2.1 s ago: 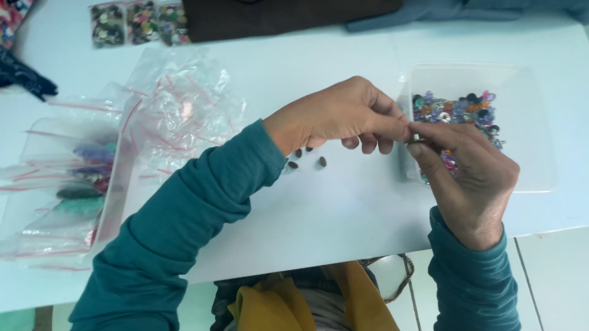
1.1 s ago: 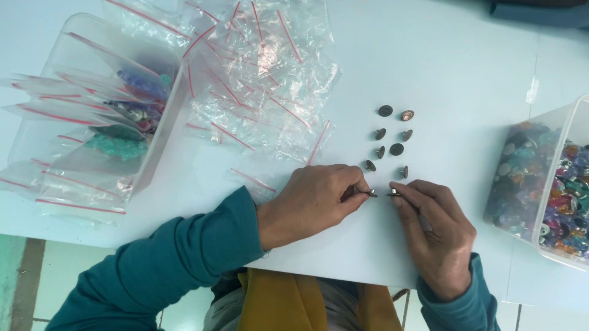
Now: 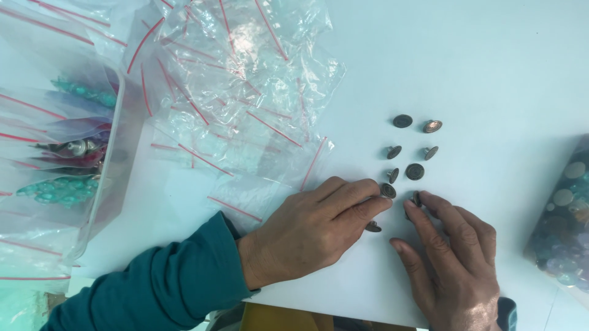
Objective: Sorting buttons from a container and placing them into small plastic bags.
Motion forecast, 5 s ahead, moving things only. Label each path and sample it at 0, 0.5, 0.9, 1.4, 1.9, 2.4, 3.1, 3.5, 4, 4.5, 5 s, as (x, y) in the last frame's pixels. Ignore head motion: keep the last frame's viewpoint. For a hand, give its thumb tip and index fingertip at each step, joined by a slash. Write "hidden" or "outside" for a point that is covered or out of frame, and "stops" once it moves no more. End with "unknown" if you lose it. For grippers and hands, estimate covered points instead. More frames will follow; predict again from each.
small clear zip bag with red seal: (244, 196) (244, 196) (244, 196) (244, 196) hidden hidden (355, 173) (355, 174) (364, 184) (361, 185) (353, 190)
dark round metal button: (373, 227) (385, 227) (389, 226) (382, 224) (381, 231) stops
left hand: (366, 212)/(390, 197) (376, 219)/(373, 216) (387, 224)/(382, 218) (390, 235)/(385, 217) (342, 201)/(343, 197) (275, 156)/(272, 141) (354, 200)/(343, 195) (359, 203)/(342, 200) (358, 202)/(341, 204) (373, 240)/(360, 194) (370, 269)/(379, 191)
right hand: (396, 238)/(409, 207) (408, 230)/(408, 215) (408, 231)/(407, 215) (407, 235)/(411, 217) (416, 239)/(413, 226) (318, 156)/(336, 130) (358, 208)/(351, 185) (401, 216)/(414, 202) (364, 227)/(375, 227) (361, 236)/(369, 235) (389, 257)/(374, 234)

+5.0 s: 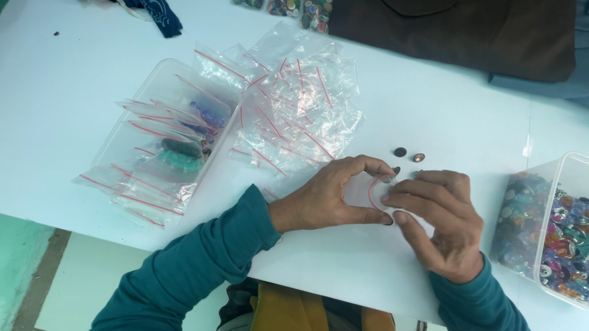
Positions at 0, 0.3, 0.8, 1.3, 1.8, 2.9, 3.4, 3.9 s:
dark round metal button: (400, 152) (400, 152) (398, 152) (413, 173) (395, 196) hidden hidden hidden
dark round metal button: (396, 170) (396, 170) (396, 170) (396, 170) (396, 170) (396, 170) (396, 171) (419, 193)
right hand: (399, 212)/(389, 200) (444, 159)/(443, 149) (399, 154)/(403, 146) (416, 178)/(418, 163) (400, 204)/(402, 185) (422, 180)/(421, 162) (397, 173)/(395, 164) (418, 199)/(419, 186)

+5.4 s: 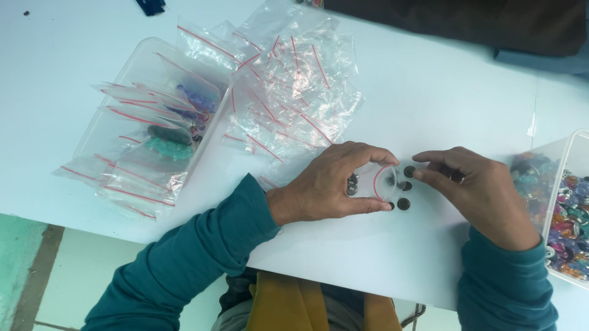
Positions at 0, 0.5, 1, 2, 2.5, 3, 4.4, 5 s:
dark round metal button: (389, 206) (389, 206) (389, 206) (389, 206) (389, 206) (389, 206) (389, 206) (401, 199)
right hand: (420, 175)/(417, 159) (400, 173)/(394, 167) (417, 178)/(420, 166) (412, 195)/(409, 182) (405, 198)/(401, 175) (398, 190)/(395, 178) (420, 198)/(416, 184) (377, 220)/(384, 218)

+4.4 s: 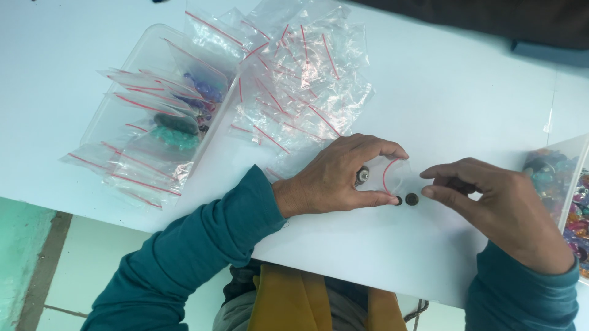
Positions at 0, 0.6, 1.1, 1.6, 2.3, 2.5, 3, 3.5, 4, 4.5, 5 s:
small clear zip bag with red seal: (382, 175) (382, 175) (383, 176) (383, 177) (381, 177) (380, 176) (415, 152) (401, 169) (412, 149) (417, 147) (404, 150)
dark round metal button: (398, 200) (412, 194) (425, 188) (394, 176) hidden hidden hidden hidden hidden hidden hidden
left hand: (396, 204)/(404, 158) (395, 204)/(402, 158) (395, 204)/(403, 159) (396, 205)/(403, 160) (395, 209)/(404, 161) (397, 206)/(400, 158) (386, 172)/(399, 127) (388, 187)/(398, 145) (385, 174)/(395, 141) (384, 175)/(396, 142) (387, 162)/(382, 163)
right hand: (430, 194)/(426, 180) (385, 216)/(391, 213) (425, 205)/(429, 193) (416, 201)/(419, 186) (418, 184)/(420, 174) (386, 204)/(394, 173) (436, 163)/(437, 158) (428, 177)/(427, 169) (397, 175)/(395, 160) (420, 161)/(411, 153) (398, 173)/(397, 164)

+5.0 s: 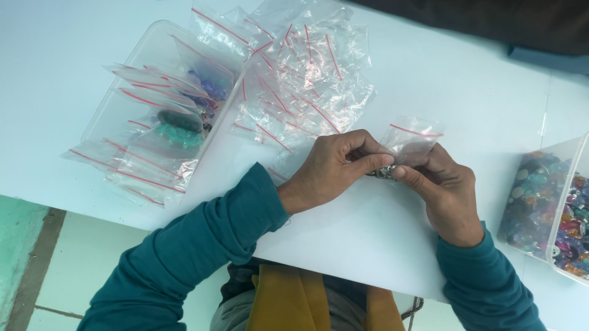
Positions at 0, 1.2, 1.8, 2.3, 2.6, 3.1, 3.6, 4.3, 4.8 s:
small clear zip bag with red seal: (405, 150) (409, 143) (420, 143) (410, 147) (410, 152) (412, 159) (412, 161) (403, 161) (403, 161)
left hand: (389, 161)/(383, 163) (394, 160)/(393, 153) (396, 168)/(394, 155) (395, 163)/(391, 160) (395, 165)/(393, 162) (398, 172)/(396, 166) (398, 178)/(391, 172) (395, 170)/(391, 169) (394, 162)/(390, 159)
right hand: (398, 172)/(397, 164) (390, 167)/(391, 161) (394, 164)/(396, 156) (399, 162)/(401, 163) (406, 160)/(406, 159) (410, 161)/(409, 154) (417, 160)/(418, 154) (416, 156)/(414, 158) (426, 155)/(420, 157)

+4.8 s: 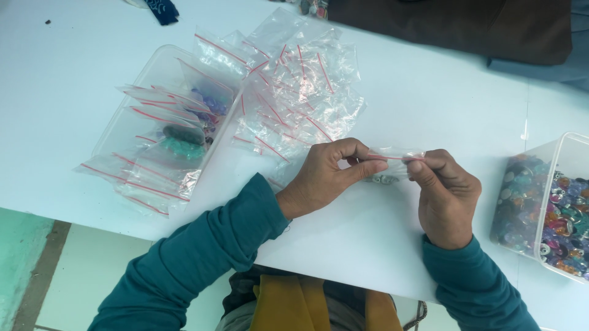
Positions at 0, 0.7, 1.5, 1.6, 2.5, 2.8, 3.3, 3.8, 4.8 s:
small clear zip bag with red seal: (392, 166) (392, 163) (398, 167) (394, 171) (375, 188) (358, 176) (275, 143) (168, 81) hidden
left hand: (383, 167)/(380, 165) (376, 155)/(375, 150) (381, 165)/(381, 160) (383, 172)/(383, 167) (379, 176)/(377, 172) (301, 181)/(309, 167) (164, 147)/(174, 100) (175, 121)/(192, 114) (235, 137)/(246, 97)
right hand: (414, 160)/(409, 162) (425, 162)/(426, 157) (416, 164)/(415, 158) (405, 167)/(404, 165) (397, 173)/(400, 170) (384, 170)/(386, 166) (296, 113)/(300, 103) (168, 44)/(171, 44) (335, 63)/(333, 36)

